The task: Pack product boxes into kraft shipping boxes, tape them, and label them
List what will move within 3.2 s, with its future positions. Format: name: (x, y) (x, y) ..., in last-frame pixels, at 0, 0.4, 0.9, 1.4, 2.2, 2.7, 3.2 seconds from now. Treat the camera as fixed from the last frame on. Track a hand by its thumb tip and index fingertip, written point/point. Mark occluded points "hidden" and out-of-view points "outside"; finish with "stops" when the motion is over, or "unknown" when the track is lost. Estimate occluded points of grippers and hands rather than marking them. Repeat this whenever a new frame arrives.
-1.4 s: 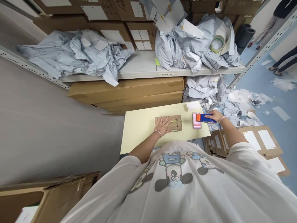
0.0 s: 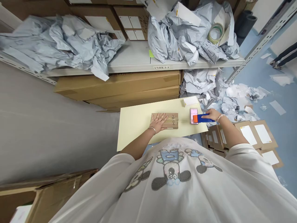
blue and orange tape dispenser: (202, 118) (183, 121) (178, 122) (184, 122) (195, 122) (193, 111) (146, 102)
right hand: (200, 117)/(208, 119) (182, 120)/(186, 117) (180, 120)/(181, 118) (178, 123)/(179, 120) (196, 120)/(199, 127) (195, 115)/(191, 114) (179, 112)/(179, 110)

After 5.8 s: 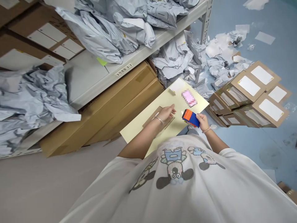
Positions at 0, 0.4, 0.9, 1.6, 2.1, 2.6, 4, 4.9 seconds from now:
small kraft shipping box: (158, 122) (158, 122) (158, 122) (165, 119) (161, 119) (159, 118) (151, 121) (153, 113)
blue and orange tape dispenser: (191, 118) (185, 116) (193, 118) (183, 127) (182, 128) (175, 114) (175, 118) (197, 138)
left hand: (174, 104)/(174, 111) (177, 111)/(174, 114) (166, 102)/(164, 103) (165, 108)/(162, 106) (169, 118)/(170, 112) (161, 115)/(156, 110) (152, 124)/(141, 125) (164, 114)/(151, 103)
right hand: (195, 114)/(198, 121) (186, 113)/(191, 118) (194, 114)/(195, 120) (184, 121)/(183, 125) (183, 122)/(182, 126) (177, 108)/(176, 111) (175, 112)/(173, 116) (197, 130)/(194, 134)

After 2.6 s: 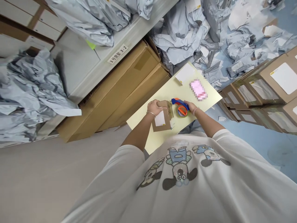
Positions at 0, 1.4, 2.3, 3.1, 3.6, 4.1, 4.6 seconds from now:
small kraft shipping box: (162, 116) (158, 114) (160, 107) (160, 107) (159, 107) (161, 104) (160, 109)
blue and orange tape dispenser: (181, 107) (180, 112) (204, 136) (180, 117) (184, 107) (188, 135) (149, 151)
left hand: (165, 108)/(160, 102) (156, 118)/(145, 117) (169, 107)/(155, 95) (162, 109)/(153, 108) (169, 117)/(170, 95) (172, 108)/(162, 89) (172, 115)/(163, 95)
right hand: (183, 101)/(182, 104) (180, 106)/(179, 110) (204, 128)/(201, 131) (185, 113)/(180, 115) (187, 103)/(184, 106) (188, 128)/(187, 131) (139, 141)/(145, 142)

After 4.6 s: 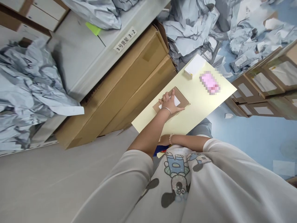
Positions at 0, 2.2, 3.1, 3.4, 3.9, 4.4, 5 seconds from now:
small kraft shipping box: (172, 103) (170, 103) (186, 97) (186, 97) (185, 97) (189, 99) (189, 99)
blue and orange tape dispenser: (161, 151) (60, 41) stops
white shipping label: hidden hidden hidden hidden (193, 61) (202, 34) (217, 39)
left hand: (183, 109)/(172, 89) (153, 106)/(157, 109) (195, 102)/(188, 91) (200, 105)/(194, 93) (200, 104)/(194, 93) (189, 67)/(185, 59) (199, 51)/(196, 52)
right hand: (150, 140)/(156, 141) (190, 91)/(192, 95) (204, 94)/(208, 99) (196, 72)/(193, 67) (194, 70)/(191, 70) (211, 27)/(210, 30) (222, 32)/(225, 41)

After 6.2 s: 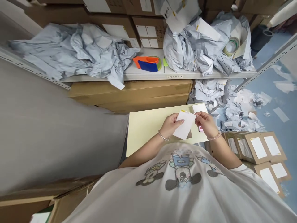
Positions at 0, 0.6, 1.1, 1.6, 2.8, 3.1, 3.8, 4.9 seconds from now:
white shipping label: (184, 125) (169, 145) (167, 148) (171, 134) (152, 129) (173, 130) (185, 125) (183, 125)
left hand: (187, 120)/(185, 117) (173, 143)/(173, 139) (170, 146)/(173, 141) (169, 129)/(169, 127) (151, 127)/(149, 130) (167, 122)/(167, 126) (181, 117)/(179, 119) (179, 123)/(180, 120)
right hand: (195, 115)/(195, 116) (174, 131)/(178, 131) (173, 141)/(178, 141) (170, 135)/(174, 136) (234, 129)/(233, 130) unknown

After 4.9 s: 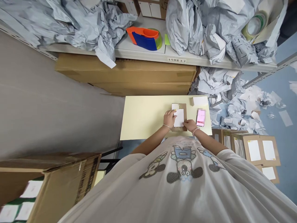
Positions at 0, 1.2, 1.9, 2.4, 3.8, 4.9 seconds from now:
small kraft shipping box: (179, 117) (179, 116) (179, 116) (179, 116) (177, 119) (253, 167)
white shipping label: (179, 118) (179, 116) (179, 116) (179, 117) (186, 118) (269, 177)
left hand: (175, 115)/(177, 112) (173, 118)/(172, 112) (173, 117)/(172, 112) (173, 117)/(173, 113) (165, 106)/(165, 108) (180, 122)/(182, 122)
right hand: (183, 123)/(185, 127) (178, 127)/(176, 118) (178, 134)/(173, 125) (178, 131)/(175, 121) (180, 125)/(191, 110) (247, 171)/(292, 175)

